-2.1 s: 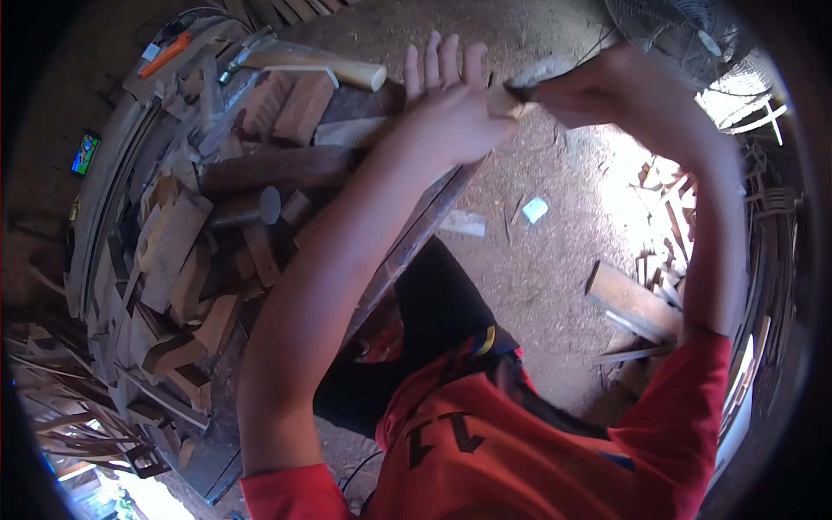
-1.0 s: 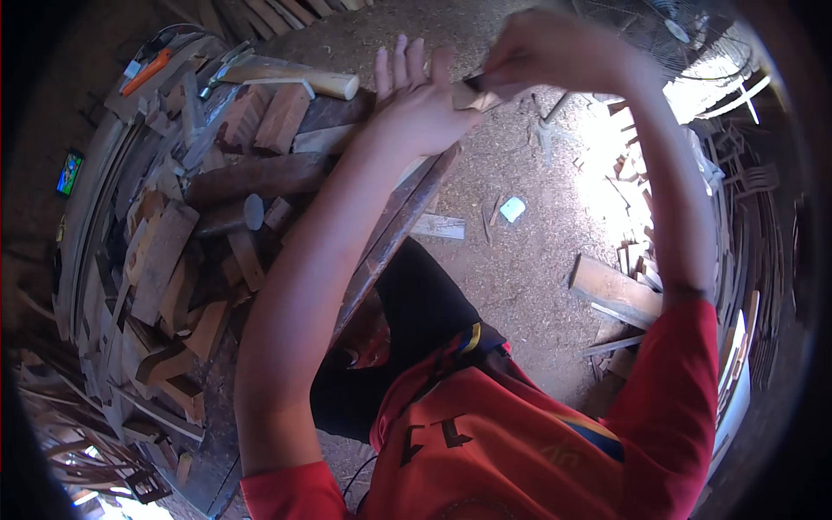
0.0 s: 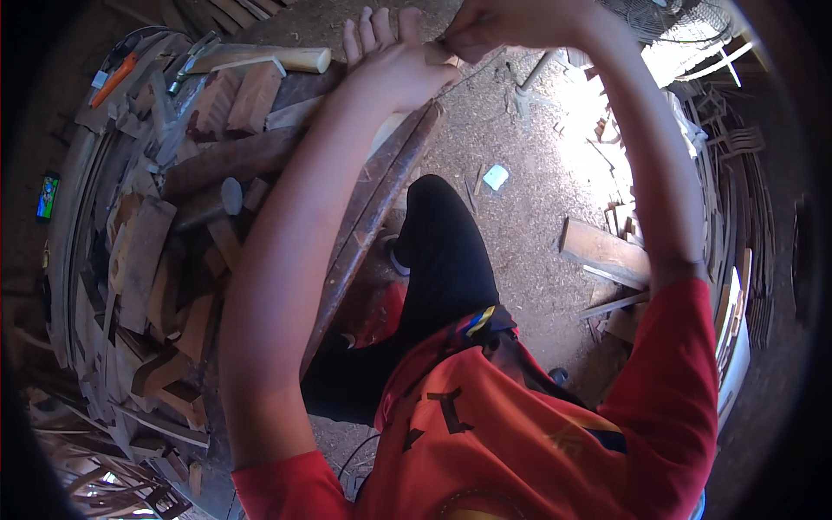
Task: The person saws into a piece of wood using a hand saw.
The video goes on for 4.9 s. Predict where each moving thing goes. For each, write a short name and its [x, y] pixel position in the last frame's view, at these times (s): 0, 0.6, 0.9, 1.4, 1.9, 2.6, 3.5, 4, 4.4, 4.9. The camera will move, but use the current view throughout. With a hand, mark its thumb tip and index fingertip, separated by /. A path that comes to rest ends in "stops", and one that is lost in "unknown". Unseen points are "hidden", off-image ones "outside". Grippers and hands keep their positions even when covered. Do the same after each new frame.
long pale wooden piece: [437, 56] [432, 56] [435, 54] [442, 51] [409, 51] [418, 44] [421, 40] [421, 39] [405, 41] [413, 42]
hand saw blade with wrapped grip: [441, 45] [452, 36] [455, 35] [489, 20] [434, 35] [482, 38] [489, 38] [449, 36] [483, 38] [449, 39]
right hand: [478, 39]/[473, 32] [470, 20]/[476, 19] [500, 26]/[502, 30] [530, 14]/[536, 26] [493, 31]/[492, 35] [548, 56]/[529, 34] [538, 62]/[517, 41] [510, 65]/[493, 41] [536, 60]/[518, 49] [505, 85]/[489, 61]

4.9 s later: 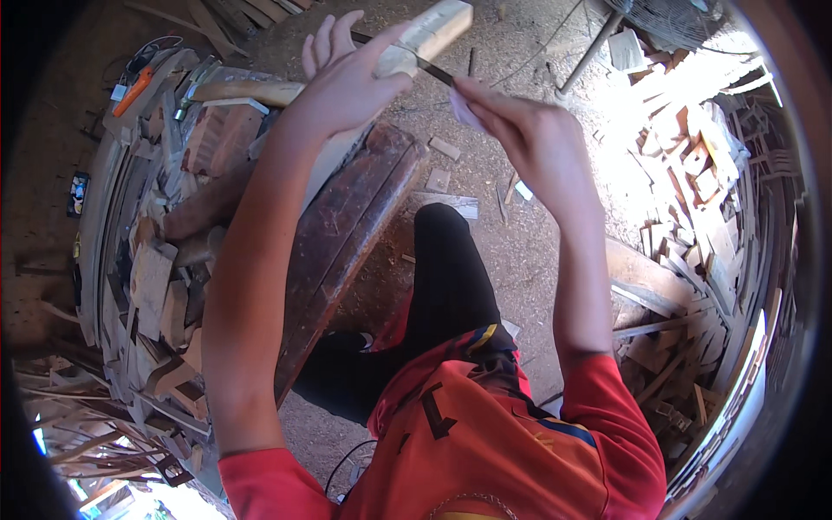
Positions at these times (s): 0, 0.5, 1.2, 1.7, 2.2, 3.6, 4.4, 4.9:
long pale wooden piece: [397, 64] [376, 68] [338, 37] [82, 53] hidden [396, 82] stops
hand saw blade with wrapped grip: [424, 64] [545, 140] [507, 77] [452, 61] [422, 67] [426, 44] [449, 96] [454, 43]
left hand: [400, 81]/[401, 24] [394, 89]/[371, 21] [375, 56]/[327, 65] [91, 39]/[111, 44] unknown
right hand: [492, 114]/[473, 86] [637, 230]/[630, 201] [541, 169]/[528, 158] [507, 161]/[494, 152] [489, 164]/[477, 154] [445, 102]/[431, 136] [448, 138]/[431, 156] [448, 127]/[431, 148]

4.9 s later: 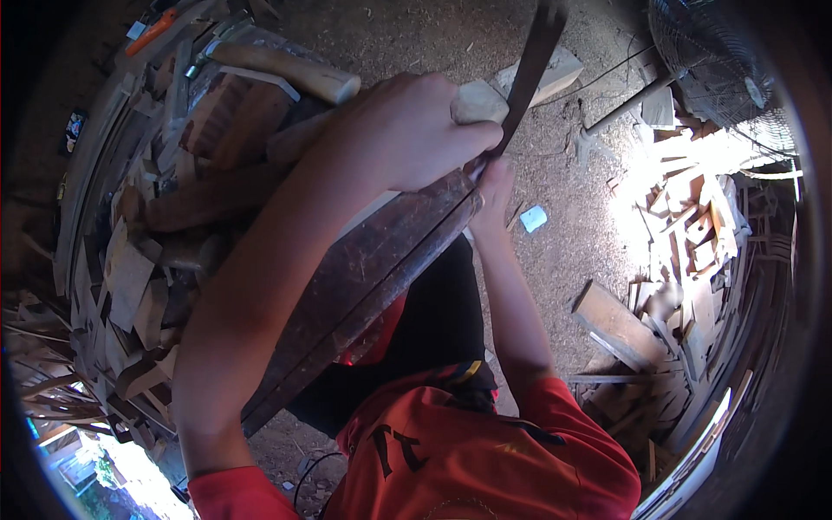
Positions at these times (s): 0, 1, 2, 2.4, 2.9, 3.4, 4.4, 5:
hand saw blade with wrapped grip: [528, 75] [502, 139] [496, 73] [498, 125] [512, 81] [504, 79] [509, 68] [497, 78]
left hand: [488, 138]/[443, 131] [482, 139]/[447, 140] [479, 139]/[442, 138] [485, 139]/[445, 138] [480, 134]/[440, 134] [484, 137]/[440, 128] [479, 131]/[440, 128] [470, 124]/[437, 126]
right hand: [498, 164]/[469, 177] [472, 175]/[468, 179] [463, 157]/[462, 166] [467, 169]/[464, 177] [465, 159]/[462, 167] [467, 158]/[461, 167] [465, 151]/[465, 159] [460, 153]/[458, 163]

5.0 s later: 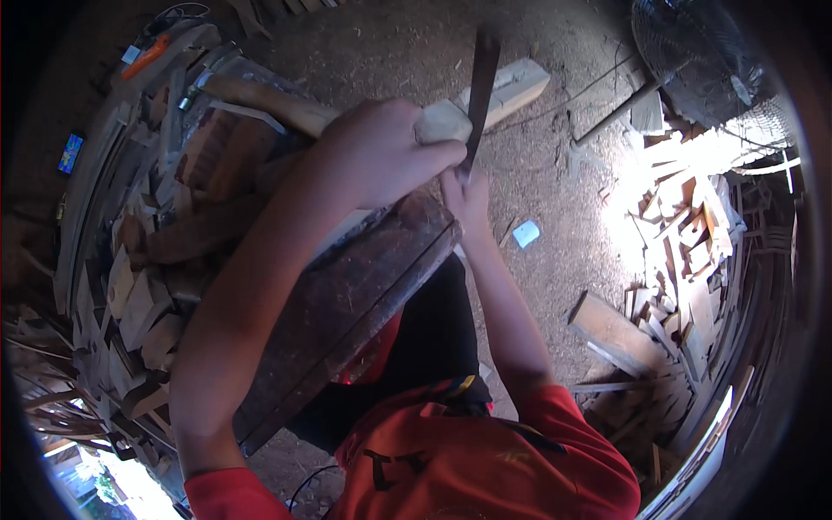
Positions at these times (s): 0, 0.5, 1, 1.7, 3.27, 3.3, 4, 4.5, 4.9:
long pale wooden piece: [442, 123] [441, 129] [443, 122] [437, 127] [521, 155] [517, 150] [466, 84] [438, 60] [459, 111]
hand saw blade with wrapped grip: [480, 100] [475, 91] [470, 149] [447, 154] [539, 186] [535, 165] [529, 151] [496, 122] [496, 160]
left hand: [449, 153]/[418, 156] [451, 159]/[418, 164] [449, 155]/[415, 161] [446, 161]/[425, 164] [518, 206]/[487, 175] [521, 201]/[491, 168] [481, 140]/[439, 90] [441, 109]/[385, 56] [439, 154]/[429, 113]
right hand: [446, 177]/[445, 187] [450, 167]/[449, 178] [449, 202]/[452, 211] [449, 215]/[452, 217] [523, 257]/[518, 266] [525, 254]/[521, 265] [531, 261]/[535, 273] [519, 278]/[524, 277] [517, 266]/[517, 269]

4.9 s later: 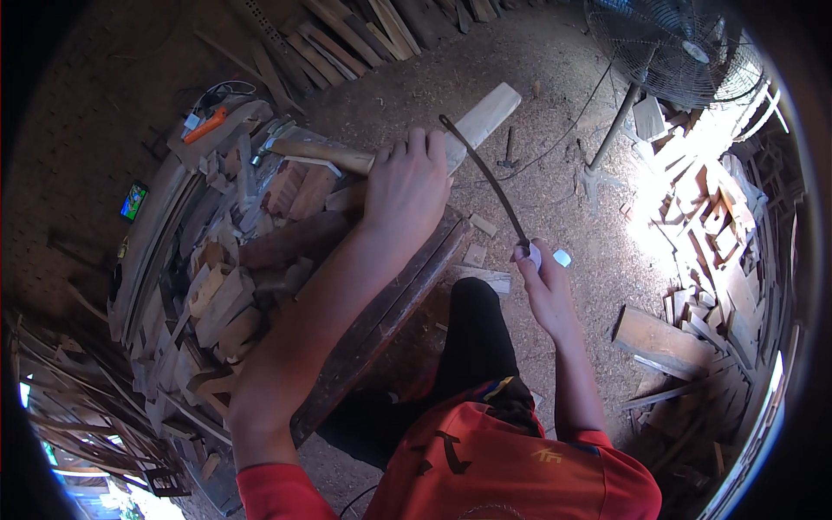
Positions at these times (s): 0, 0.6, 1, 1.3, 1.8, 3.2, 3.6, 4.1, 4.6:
long pale wooden piece: [452, 146] [450, 163] [469, 171] [467, 178] [469, 179] [472, 179] [472, 182] [478, 174] [471, 183]
hand saw blade with wrapped grip: [491, 178] [487, 196] [521, 199] [526, 188] [492, 136] [501, 195] [500, 129] [583, 197] [499, 153]
left hand: [447, 178]/[433, 150] [452, 189]/[428, 172] [470, 196]/[449, 166] [475, 196]/[448, 174] [479, 200]/[447, 189] [478, 201]/[451, 175] [480, 202]/[454, 177] [480, 196]/[453, 181] [479, 204]/[453, 183]
right hand: [523, 254]/[527, 261] [514, 266]/[515, 278] [521, 270]/[518, 287] [523, 258]/[520, 274] [496, 205]/[499, 222] [492, 234]/[490, 237] [491, 222]/[491, 225] [548, 264]/[545, 257] [503, 239]/[504, 227]

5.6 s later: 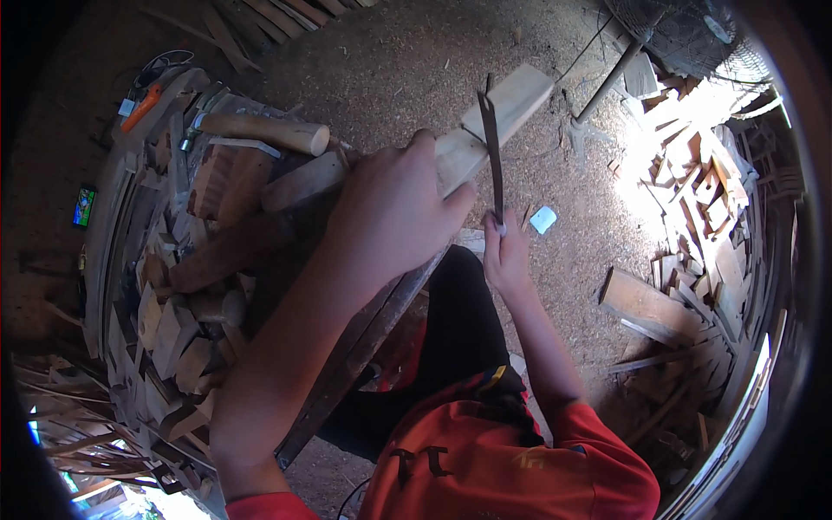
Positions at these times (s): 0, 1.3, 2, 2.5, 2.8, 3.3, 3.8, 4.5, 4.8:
long pale wooden piece: [458, 156] [445, 144] [451, 152] [455, 156] [461, 153] [468, 142] [469, 137] [462, 143] [477, 145]
hand saw blade with wrapped grip: [495, 156] [591, 158] [470, 85] [457, 100] [496, 167] [510, 210] [539, 59] [457, 78] [469, 111]
left hand: [464, 187]/[429, 165] [458, 185]/[430, 141] [462, 185]/[421, 161] [462, 186]/[428, 164] [462, 183]/[428, 156] [474, 180]/[438, 156] [477, 172]/[440, 143] [467, 176]/[430, 158] [475, 178]/[440, 154]
right hand: [490, 221]/[490, 216] [547, 234]/[532, 236] [488, 181]/[486, 192] [490, 196]/[490, 203] [487, 228]/[484, 231] [517, 262]/[510, 265] [546, 172]/[538, 156] [520, 194]/[512, 140] [553, 220]/[533, 167]

